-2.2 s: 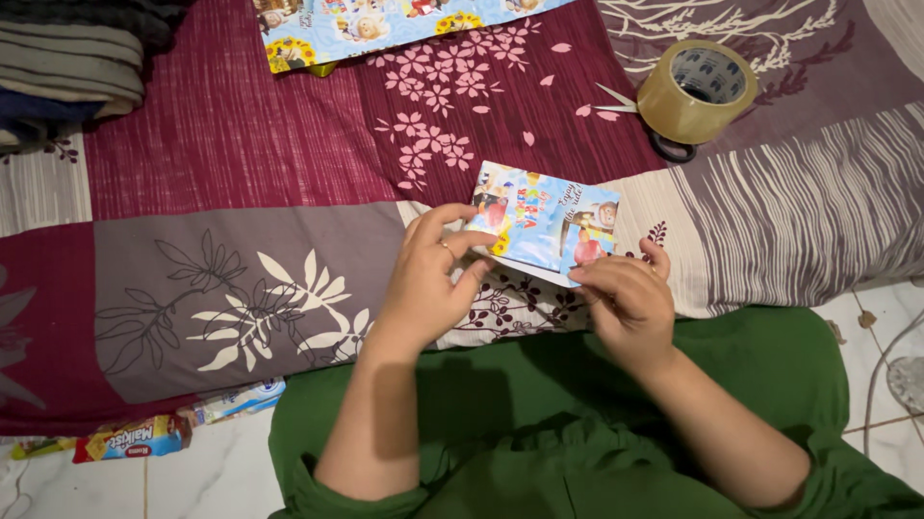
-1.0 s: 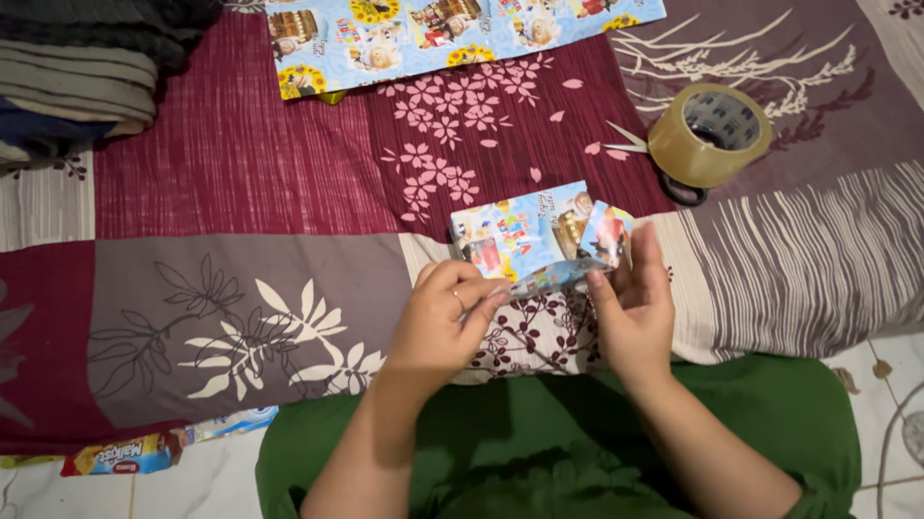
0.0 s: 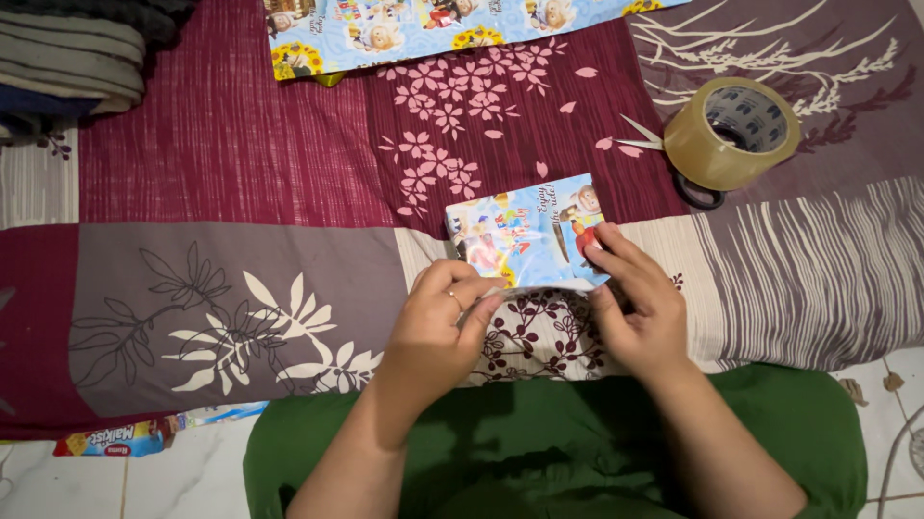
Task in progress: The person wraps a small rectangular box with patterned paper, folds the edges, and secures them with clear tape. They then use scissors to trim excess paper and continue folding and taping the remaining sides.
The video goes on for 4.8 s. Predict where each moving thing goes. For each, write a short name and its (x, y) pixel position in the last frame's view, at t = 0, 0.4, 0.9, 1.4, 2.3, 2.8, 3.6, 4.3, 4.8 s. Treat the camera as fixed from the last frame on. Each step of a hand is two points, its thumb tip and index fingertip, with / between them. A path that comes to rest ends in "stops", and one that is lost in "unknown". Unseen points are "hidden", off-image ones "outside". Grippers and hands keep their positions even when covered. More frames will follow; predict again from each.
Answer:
small box wrapped in blue patterned paper: (528, 235) (528, 238) (525, 243) (524, 244) (521, 244) (523, 246) (522, 245) (527, 238) (553, 257)
left hand: (497, 301)/(499, 284) (498, 301)/(500, 289) (496, 284)/(499, 263) (488, 278)/(467, 226) (484, 276)/(483, 229) (490, 272)/(465, 217) (485, 255)/(441, 207) (496, 267)/(440, 221) (573, 316)/(500, 297)
right hand: (596, 283)/(593, 248) (591, 284)/(583, 266) (583, 265)/(583, 242) (575, 255)/(580, 246) (566, 258)/(571, 242) (569, 260)/(572, 241) (569, 251)/(580, 210) (581, 243)/(593, 193) (568, 260)/(547, 242)

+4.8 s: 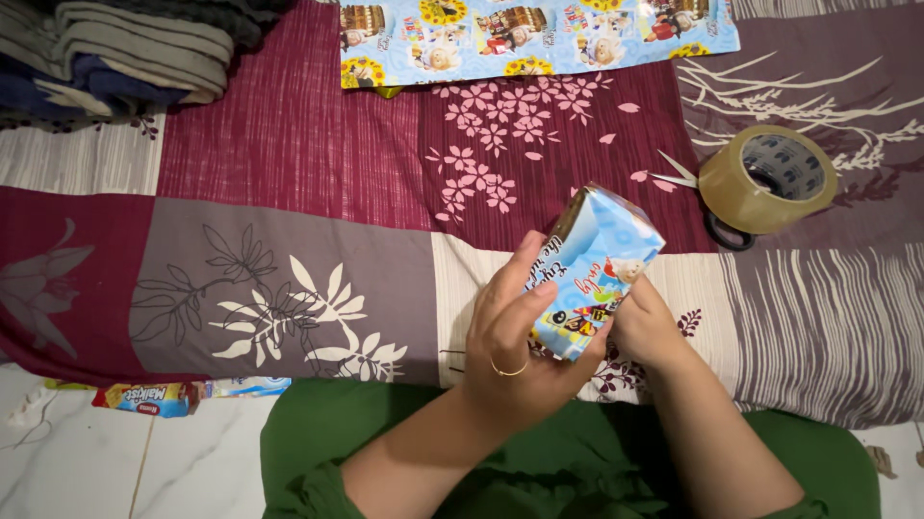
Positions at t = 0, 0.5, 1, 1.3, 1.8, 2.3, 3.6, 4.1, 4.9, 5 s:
small box wrapped in blue patterned paper: (589, 271) (559, 240) (562, 236) (577, 245) (610, 250) (623, 261) (614, 230) (615, 232) (606, 266) (610, 267)
left hand: (604, 322)/(542, 289) (563, 281)/(539, 237) (506, 247)/(483, 212) (493, 254)/(501, 231) (561, 323)/(584, 293) (584, 355)/(616, 324) (580, 295)/(557, 257) (575, 297)/(546, 253) (597, 336)/(534, 238) (614, 344)/(515, 252)
right hand: (600, 280)/(582, 261) (612, 260)/(591, 231) (611, 255)/(641, 215) (629, 256)/(658, 216) (685, 239)/(637, 223) (695, 239)/(642, 227) (683, 237)/(667, 187) (685, 238)/(671, 193) (683, 234)/(632, 194) (682, 235)/(634, 194)

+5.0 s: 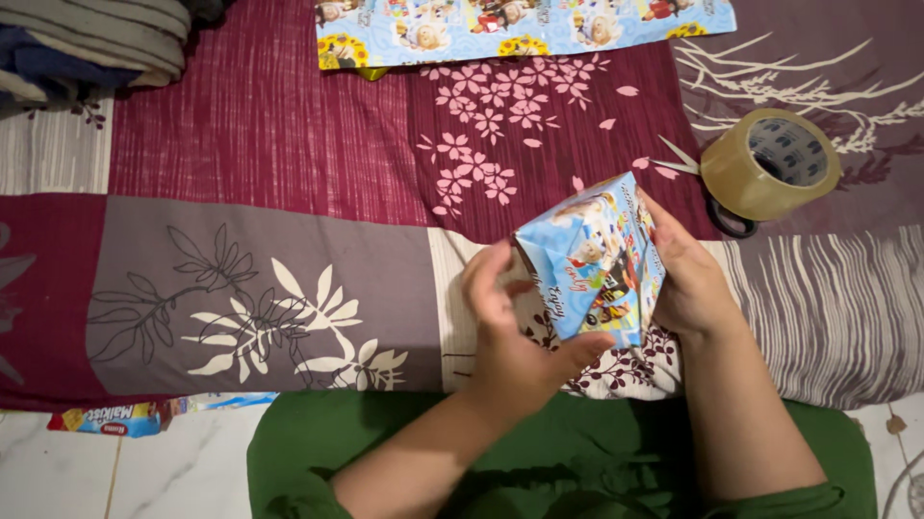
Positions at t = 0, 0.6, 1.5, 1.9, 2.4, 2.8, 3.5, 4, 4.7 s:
small box wrapped in blue patterned paper: (593, 261) (596, 206) (589, 214) (586, 211) (588, 209) (592, 210) (607, 207) (626, 213) (628, 223)
left hand: (607, 344)/(501, 247) (532, 269)/(516, 218) (510, 271)/(510, 259) (498, 286)/(496, 279) (495, 264)/(493, 276) (479, 238)/(489, 242) (465, 197)/(519, 220) (610, 298)/(613, 229) (658, 270)/(654, 217)
right hand: (669, 228)/(616, 186) (664, 245)/(661, 216) (673, 228)/(658, 215) (623, 242)/(639, 223) (545, 283)/(535, 256) (535, 290)/(527, 260) (562, 279)/(551, 250) (644, 253)/(652, 216) (640, 277)/(630, 246)

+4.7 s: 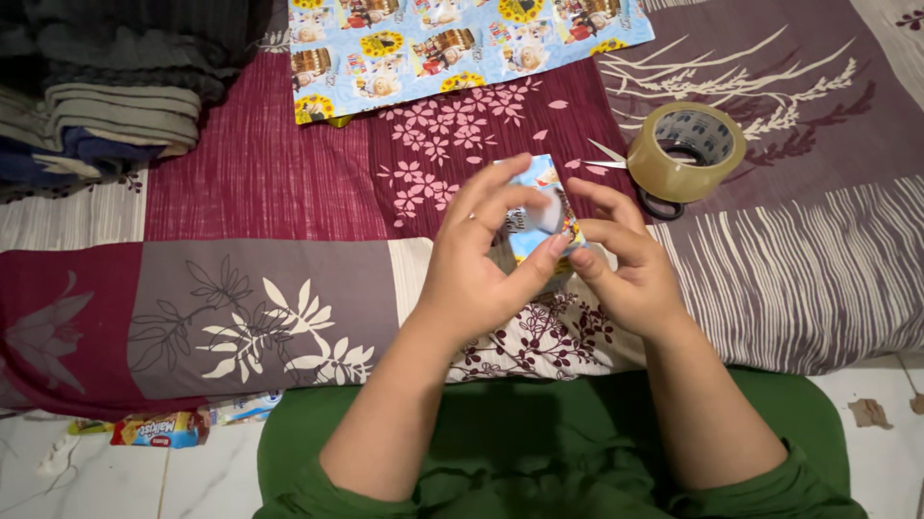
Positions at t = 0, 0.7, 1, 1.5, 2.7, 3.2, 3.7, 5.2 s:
left hand: (557, 245)/(538, 202) (572, 269)/(558, 245) (567, 252)/(570, 241) (569, 247)/(563, 240) (555, 265)/(545, 267) (529, 283)/(538, 279) (505, 255)/(515, 245) (564, 243)/(560, 219)

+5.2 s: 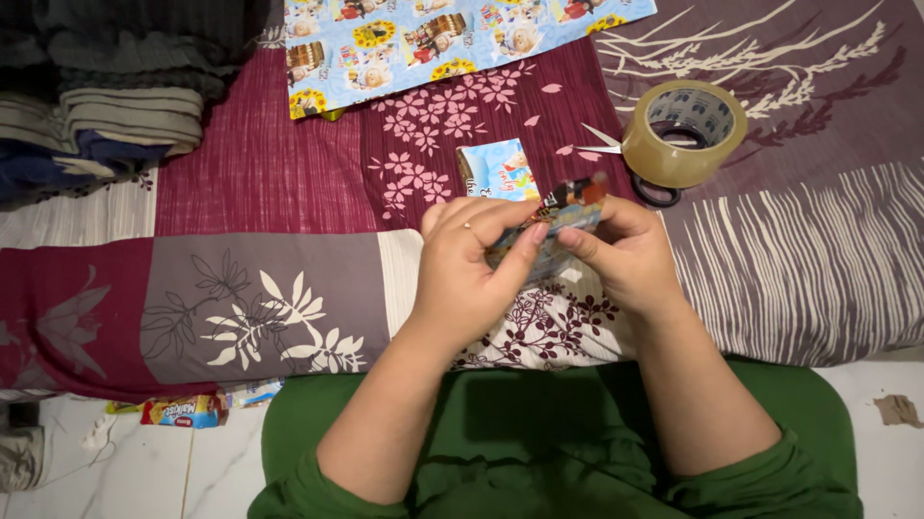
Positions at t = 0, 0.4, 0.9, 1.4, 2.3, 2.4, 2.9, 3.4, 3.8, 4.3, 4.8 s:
small box wrapped in blue patterned paper: (515, 202) (512, 196) (512, 199) (514, 215) (516, 215) (516, 216) (503, 208) (484, 209) (453, 227) (464, 219) (499, 210)
left hand: (541, 236)/(537, 210) (562, 241)/(562, 212) (560, 234)/(559, 216) (519, 193)/(513, 165) (534, 282)/(514, 186) (539, 276)/(514, 187) (520, 258)/(497, 179) (493, 260)/(466, 196) (433, 278)/(424, 263) (479, 271)/(477, 256) (521, 276)/(516, 250)
right hand: (566, 235)/(566, 226) (567, 237)/(563, 226) (557, 245)/(551, 229) (553, 235)/(552, 196) (530, 274)/(525, 242) (534, 274)/(524, 244) (526, 252)/(562, 210) (503, 269)/(527, 218) (471, 284)/(476, 236) (503, 279)/(506, 229) (541, 261)/(536, 243)

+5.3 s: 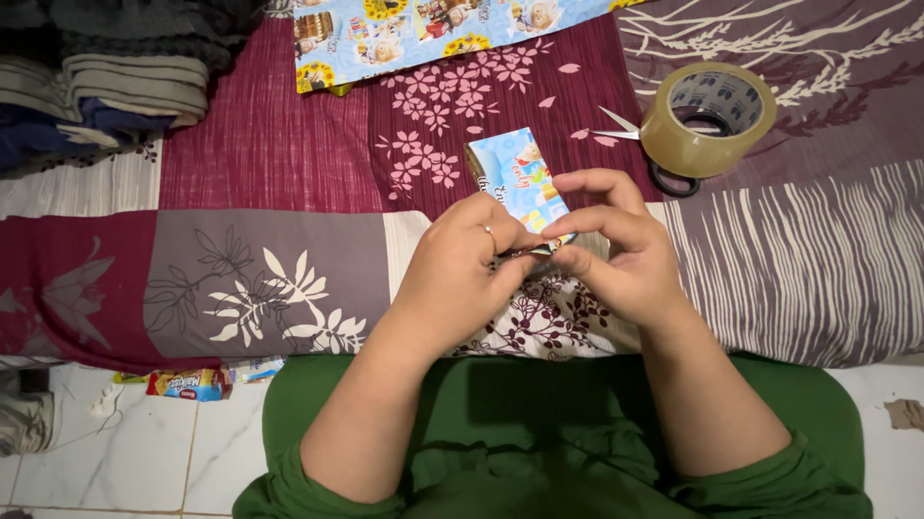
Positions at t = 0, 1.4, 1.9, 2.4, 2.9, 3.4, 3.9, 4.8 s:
small box wrapped in blue patterned paper: (518, 189) (538, 186) (540, 190) (532, 177) (525, 178) (480, 230) (493, 271) (457, 221)
black-handled scissors: (647, 143) (647, 143) (647, 143) (647, 143) (647, 143) (647, 143) (642, 148) (623, 168)
left hand: (532, 260)/(530, 248) (554, 257)/(530, 192) (563, 255)/(555, 218) (588, 228)/(592, 214) (579, 235)/(579, 209) (507, 301)/(505, 293) (511, 364)/(527, 365) (487, 262)/(465, 246)
right hand: (550, 257)/(552, 232) (618, 203)/(593, 196) (612, 207)/(633, 143) (620, 229)/(619, 180) (677, 190)/(632, 177) (669, 183)/(678, 174) (687, 182)/(704, 172) (630, 219)/(658, 188)

